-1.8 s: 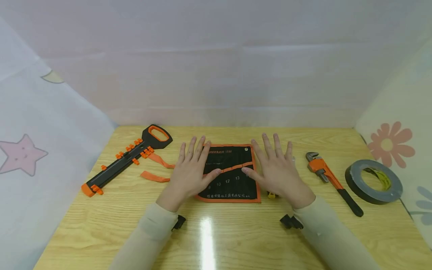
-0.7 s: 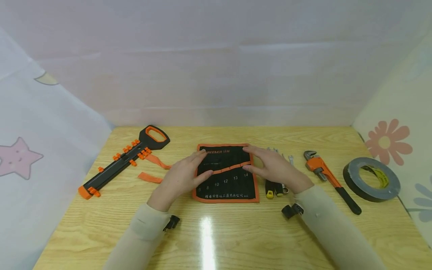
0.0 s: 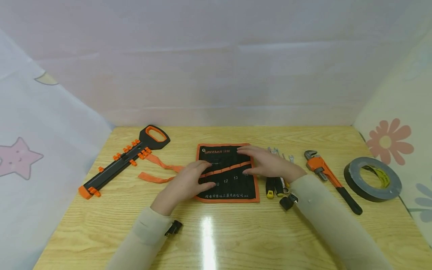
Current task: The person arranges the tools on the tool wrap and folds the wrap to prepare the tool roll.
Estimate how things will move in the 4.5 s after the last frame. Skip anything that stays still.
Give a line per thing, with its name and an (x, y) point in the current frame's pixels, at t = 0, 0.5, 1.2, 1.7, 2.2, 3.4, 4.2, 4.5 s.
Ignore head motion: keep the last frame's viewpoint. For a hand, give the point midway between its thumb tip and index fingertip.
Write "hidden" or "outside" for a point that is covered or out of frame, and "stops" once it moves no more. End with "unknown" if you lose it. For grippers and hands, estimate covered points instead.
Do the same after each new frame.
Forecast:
right hand: (234, 162) (232, 164) (235, 168) (235, 172) (236, 175) (235, 166) stops

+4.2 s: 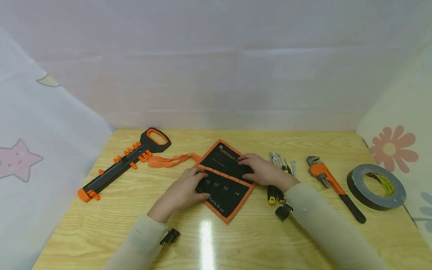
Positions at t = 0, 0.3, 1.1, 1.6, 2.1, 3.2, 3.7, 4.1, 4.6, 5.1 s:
left hand: (203, 184) (204, 183) (203, 180) (203, 179) (202, 175) (203, 182) stops
right hand: (234, 171) (235, 172) (237, 176) (239, 180) (241, 184) (234, 175) (235, 179) stops

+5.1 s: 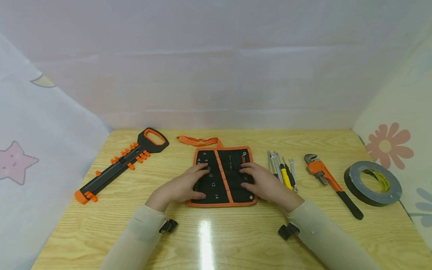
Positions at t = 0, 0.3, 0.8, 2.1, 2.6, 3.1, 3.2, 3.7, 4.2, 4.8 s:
large black screwdriver with yellow cap: (269, 161) (269, 161) (269, 161) (269, 161) (268, 184) stops
right hand: (235, 178) (240, 174) (254, 172) (263, 178) (262, 178) (262, 178) stops

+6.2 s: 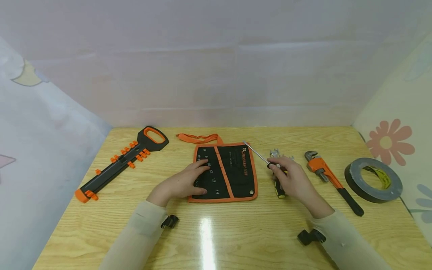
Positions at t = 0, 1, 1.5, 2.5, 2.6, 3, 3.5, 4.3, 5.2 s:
large black screwdriver with yellow cap: (271, 166) (273, 177) (272, 182) (265, 187) (264, 187) (259, 187) (256, 187) (248, 188) (241, 189)
right hand: (263, 163) (267, 176) (265, 183) (258, 188) (257, 188) (252, 189) (249, 189) (242, 189) (234, 191)

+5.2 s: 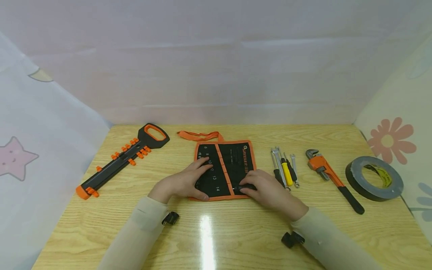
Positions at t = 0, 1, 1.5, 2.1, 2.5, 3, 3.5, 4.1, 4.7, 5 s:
right hand: (235, 189) (242, 187) (237, 188) (235, 188) (235, 188) (242, 183) (266, 178) (274, 185) (270, 188) (270, 188)

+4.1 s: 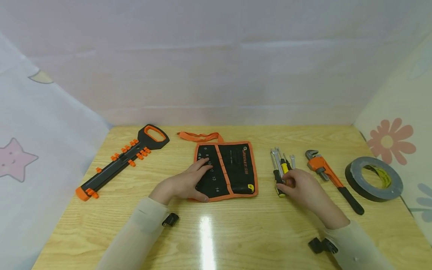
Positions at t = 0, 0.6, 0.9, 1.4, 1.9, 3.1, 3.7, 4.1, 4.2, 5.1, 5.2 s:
slim black and yellow screwdriver: (277, 175) (271, 175) (271, 175) (274, 171) (272, 166) (265, 171) (262, 175) (262, 176) (261, 175) (249, 174) (248, 174)
right hand: (274, 185) (270, 189) (270, 189) (274, 183) (275, 177) (269, 173) (266, 174) (265, 174) (264, 173) (254, 174) (253, 174)

